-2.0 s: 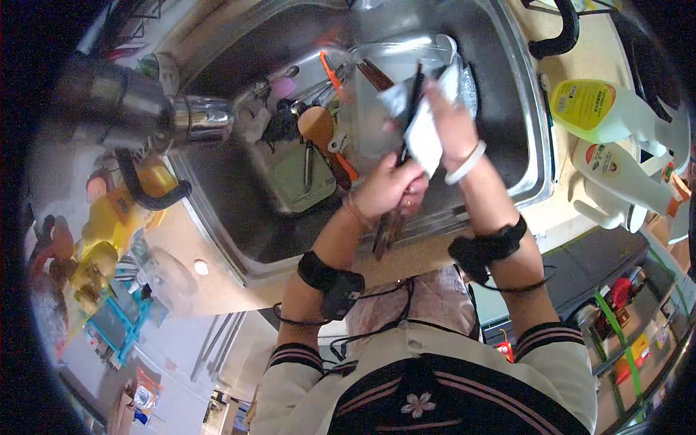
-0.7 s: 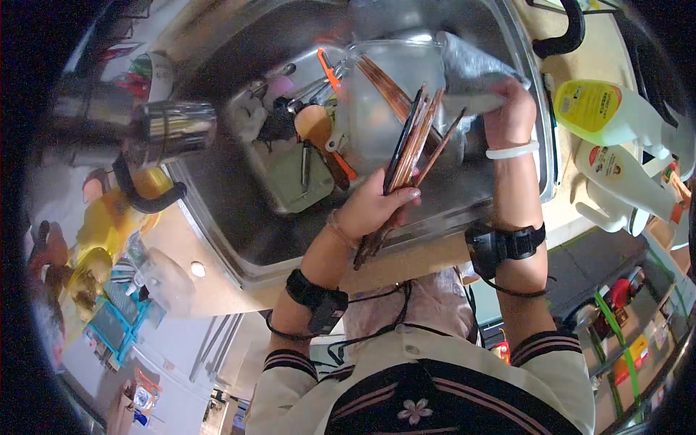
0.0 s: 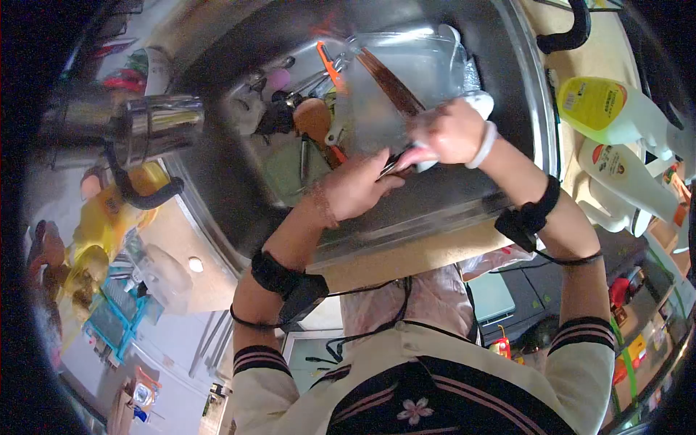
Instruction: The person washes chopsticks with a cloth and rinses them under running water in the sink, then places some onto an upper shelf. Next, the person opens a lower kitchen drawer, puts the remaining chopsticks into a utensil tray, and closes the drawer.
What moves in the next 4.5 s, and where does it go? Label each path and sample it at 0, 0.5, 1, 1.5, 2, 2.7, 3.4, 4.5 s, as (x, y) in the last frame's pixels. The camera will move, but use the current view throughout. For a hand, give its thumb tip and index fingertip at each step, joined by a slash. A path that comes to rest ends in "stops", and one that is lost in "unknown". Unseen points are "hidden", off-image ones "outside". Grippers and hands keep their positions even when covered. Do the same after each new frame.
bundle of wooden chopsticks: (396, 163) (403, 169) (402, 167) (419, 162) (335, 178) (337, 216) (365, 170) (386, 157)
silvery white dishcloth: (462, 114) (465, 124) (461, 116) (456, 119) (438, 183) (403, 257) (414, 188) (442, 106)
left hand: (397, 176)/(388, 159) (409, 181)/(404, 167) (411, 175)/(406, 168) (418, 186)/(406, 183) (373, 199)/(377, 173) (372, 210)/(359, 207) (395, 183)/(409, 147) (398, 161)/(414, 149)
right hand: (409, 163)/(420, 133) (402, 142)/(427, 146) (405, 135)/(426, 140) (439, 102)/(450, 113) (498, 139)/(474, 110) (438, 250)/(436, 260) (417, 186)/(420, 171) (488, 133)/(436, 123)

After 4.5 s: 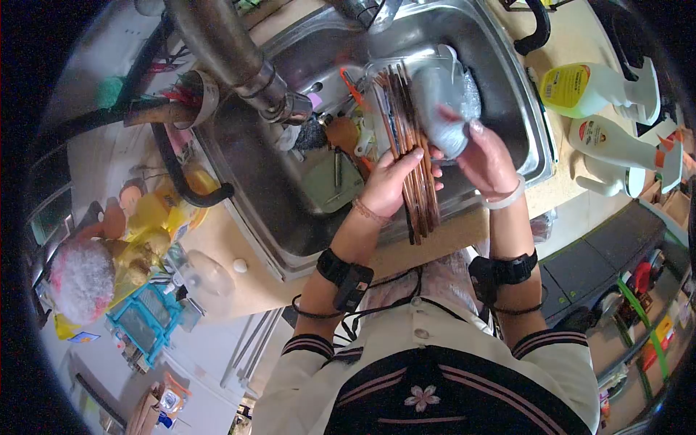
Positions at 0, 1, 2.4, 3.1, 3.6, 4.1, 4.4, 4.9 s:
bundle of wooden chopsticks: (408, 150) (417, 152) (413, 144) (425, 138) (384, 92) (361, 116) (397, 142) (393, 140)
silvery white dishcloth: (440, 107) (442, 92) (477, 141) (420, 142) (421, 131) (416, 141) (492, 135) (468, 126)
left hand: (417, 152)/(428, 143) (435, 151)/(445, 149) (432, 143)/(424, 111) (409, 123)/(447, 115) (383, 109)/(411, 91) (378, 110)/(397, 97) (349, 115)/(363, 102) (382, 124)/(389, 114)
right hand: (473, 119)/(438, 119) (446, 85)/(430, 90) (479, 123)/(481, 117) (413, 122)/(412, 86) (411, 174)/(404, 133) (426, 185)/(408, 158) (522, 155)/(506, 138) (477, 138)/(456, 129)

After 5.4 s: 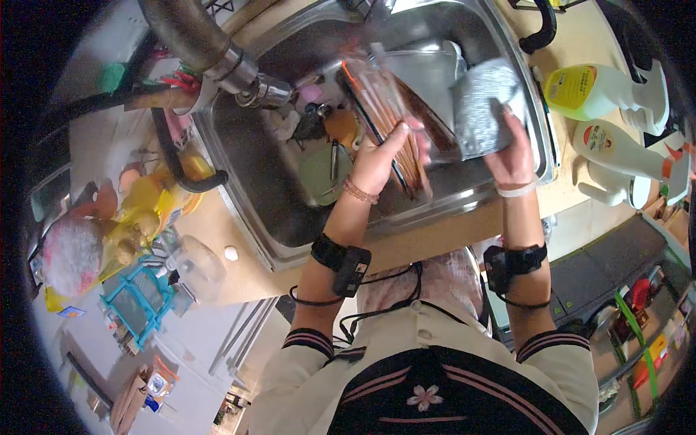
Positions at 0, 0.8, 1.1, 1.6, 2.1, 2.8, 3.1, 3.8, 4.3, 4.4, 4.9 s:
bundle of wooden chopsticks: (386, 128) (429, 135) (425, 140) (408, 124) (407, 135) (439, 135) (443, 140) (419, 118) (414, 106) (407, 104) (409, 96)
silvery white dishcloth: (486, 107) (471, 90) (474, 78) (511, 111) (439, 108) (453, 98) (469, 91) (525, 136) (510, 131) (507, 129) (504, 134)
left hand: (405, 127)/(415, 123) (445, 150)/(443, 161) (440, 145)/(444, 155) (390, 142)/(391, 102) (410, 143)/(403, 124) (430, 149)/(422, 140) (437, 159)/(425, 149) (412, 90)/(413, 95) (409, 83)/(408, 84) (408, 85)/(406, 85) (414, 85)/(418, 86)
right hand: (508, 110)/(491, 99) (479, 63)/(457, 70) (486, 59)/(465, 58) (514, 109)/(517, 104) (448, 89)/(476, 65) (470, 90)/(459, 95) (482, 81)/(477, 90) (541, 133)/(534, 130) (523, 127)/(517, 124) (520, 125)/(514, 123) (517, 130)/(511, 128)

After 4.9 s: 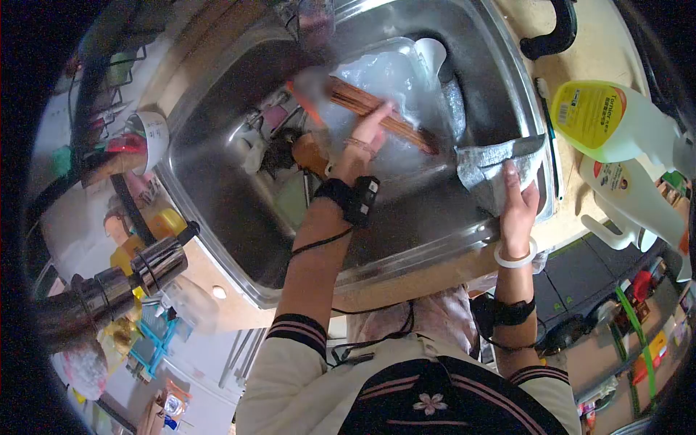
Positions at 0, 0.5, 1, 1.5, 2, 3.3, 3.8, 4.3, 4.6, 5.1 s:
bundle of wooden chopsticks: (382, 115) (371, 115) (364, 125) (371, 126) (371, 127) (320, 199) (328, 171) (327, 170) (333, 164) (349, 137)
silvery white dishcloth: (496, 171) (461, 182) (460, 130) (444, 155) (440, 149) (423, 160) (464, 144) (510, 128) (538, 120) (569, 182)
clear plastic container: (386, 114) (386, 114) (386, 114) (386, 114) (371, 122) (324, 155) (356, 132) stops
left hand: (387, 101)/(392, 100) (365, 92)/(367, 100) (349, 93)/(354, 100) (357, 101)/(359, 101) (351, 96)/(358, 102) (296, 166)/(303, 151) (313, 145)/(312, 136) (300, 143)/(296, 128) (310, 134)/(305, 128) (339, 119)/(348, 116)
right hand: (512, 168)/(505, 162) (453, 151)/(465, 143) (457, 110)/(460, 100) (426, 149)/(437, 136) (418, 147)/(434, 125) (388, 177)/(399, 148) (373, 75)/(418, 23) (314, 38)/(321, 20) (532, 113)/(535, 102) (552, 162)/(571, 149)

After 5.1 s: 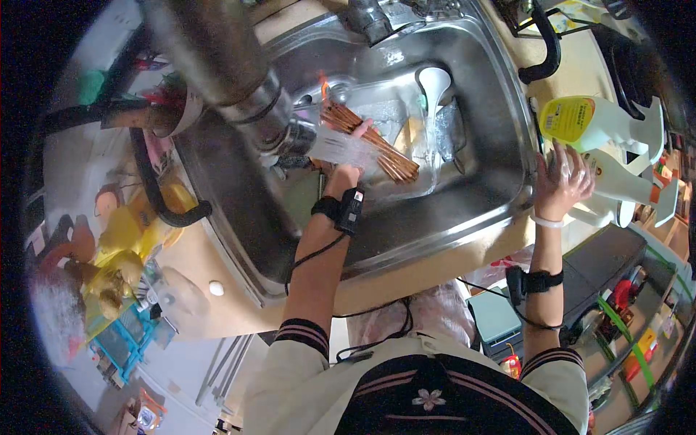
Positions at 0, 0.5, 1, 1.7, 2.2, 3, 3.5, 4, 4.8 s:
bundle of wooden chopsticks: (370, 141) (366, 138) (345, 138) (347, 138) (361, 141) (354, 164) (370, 143) (369, 156) (359, 155)
silvery white dishcloth: (558, 169) (526, 151) stops
left hand: (364, 124)/(370, 123) (364, 116)/(373, 118) (330, 125)/(342, 109) (348, 135)/(358, 125) (344, 140)/(355, 123) (332, 149)/(360, 132) (348, 147)/(369, 134) (336, 144)/(348, 124) (352, 144)/(353, 129)
right hand: (545, 153)/(559, 141) (396, 125)/(404, 108) (343, 141)/(344, 129) (353, 127)/(350, 120) (356, 130)/(353, 112) (366, 143)/(353, 134) (371, 131)/(354, 132) (356, 167)/(368, 139) (360, 157)/(356, 139)

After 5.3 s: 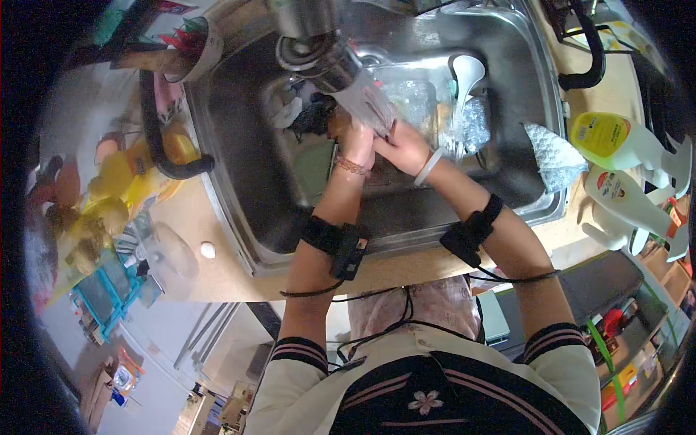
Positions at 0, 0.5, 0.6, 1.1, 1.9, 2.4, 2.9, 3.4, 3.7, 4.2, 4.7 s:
bundle of wooden chopsticks: (376, 128) (422, 107) (422, 103) (394, 126) (370, 187) (375, 206) (368, 194) (371, 199) (375, 200) (374, 205) (382, 204)
left hand: (343, 92)/(378, 85) (347, 131)/(350, 129) (328, 144)/(339, 143) (325, 165)/(346, 154) (383, 200)/(386, 191) (392, 221)/(396, 212) (388, 213)/(384, 208) (391, 213)/(388, 207) (390, 213)/(395, 203) (395, 225)/(395, 215) (404, 220)/(399, 216)
right hand: (372, 139)/(372, 106) (409, 82)/(400, 80) (417, 73)/(407, 69) (396, 100)/(389, 84) (365, 124)/(353, 124) (387, 68)/(375, 92) (361, 92)/(348, 105) (372, 101)/(355, 105) (374, 103)/(352, 95) (373, 101)/(350, 109) (373, 98)/(366, 112)

